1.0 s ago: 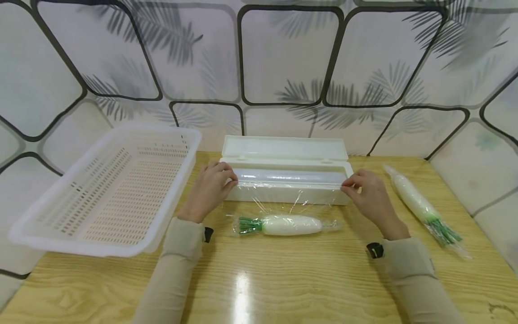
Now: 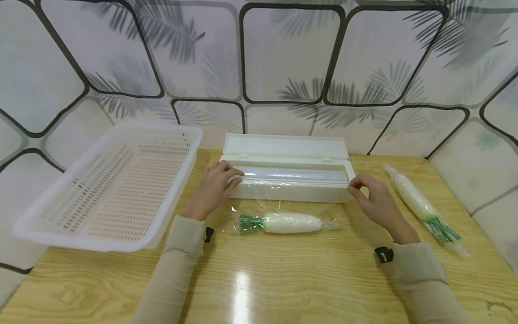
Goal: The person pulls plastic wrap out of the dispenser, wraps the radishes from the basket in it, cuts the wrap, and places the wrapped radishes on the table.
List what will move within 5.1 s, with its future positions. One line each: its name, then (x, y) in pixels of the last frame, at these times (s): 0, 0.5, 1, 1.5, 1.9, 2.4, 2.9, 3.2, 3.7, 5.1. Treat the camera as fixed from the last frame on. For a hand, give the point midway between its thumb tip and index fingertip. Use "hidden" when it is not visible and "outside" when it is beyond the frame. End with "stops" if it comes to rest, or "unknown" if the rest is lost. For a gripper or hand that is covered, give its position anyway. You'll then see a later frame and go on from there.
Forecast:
sheet of clear plastic wrap: (288, 204) (289, 204) (289, 204) (289, 213) (291, 222) (292, 233) (290, 228) (289, 225) (289, 223) (286, 228)
left hand: (243, 179) (244, 183) (242, 177) (240, 187) (237, 211) (233, 246) (238, 235) (237, 228) (239, 229) (240, 220)
right hand: (347, 189) (350, 189) (349, 186) (355, 195) (357, 212) (360, 247) (344, 243) (341, 235) (340, 228) (333, 237)

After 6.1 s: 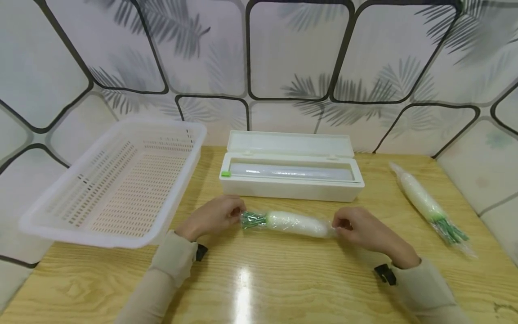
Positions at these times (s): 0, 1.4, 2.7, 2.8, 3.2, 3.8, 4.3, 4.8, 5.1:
white radish with green stalks: (290, 223) (289, 231) (304, 250) (311, 248) (329, 255) (323, 254) (328, 256) (359, 238) (383, 220)
sheet of clear plastic wrap: (290, 224) (289, 231) (304, 251) (311, 250) (329, 258) (323, 257) (327, 259) (357, 239) (381, 220)
left hand: (242, 219) (248, 219) (307, 211) (302, 209) (270, 214) (244, 221) (254, 222) (280, 231) (297, 237)
right hand: (334, 231) (334, 246) (300, 302) (304, 283) (325, 233) (319, 234) (330, 237) (362, 233) (388, 225)

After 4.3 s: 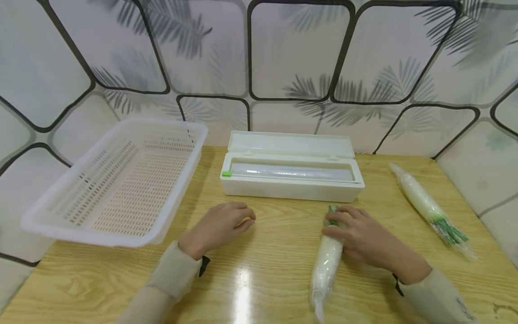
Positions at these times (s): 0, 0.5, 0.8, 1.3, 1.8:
white radish with green stalks: (328, 257) (359, 239) (383, 221) (405, 199) (404, 193)
sheet of clear plastic wrap: (327, 259) (358, 240) (382, 221) (405, 199) (404, 193)
left hand: (254, 222) (280, 231) (297, 237) (315, 247) (320, 250)
right hand: (330, 238) (363, 233) (388, 226) (410, 221) (407, 217)

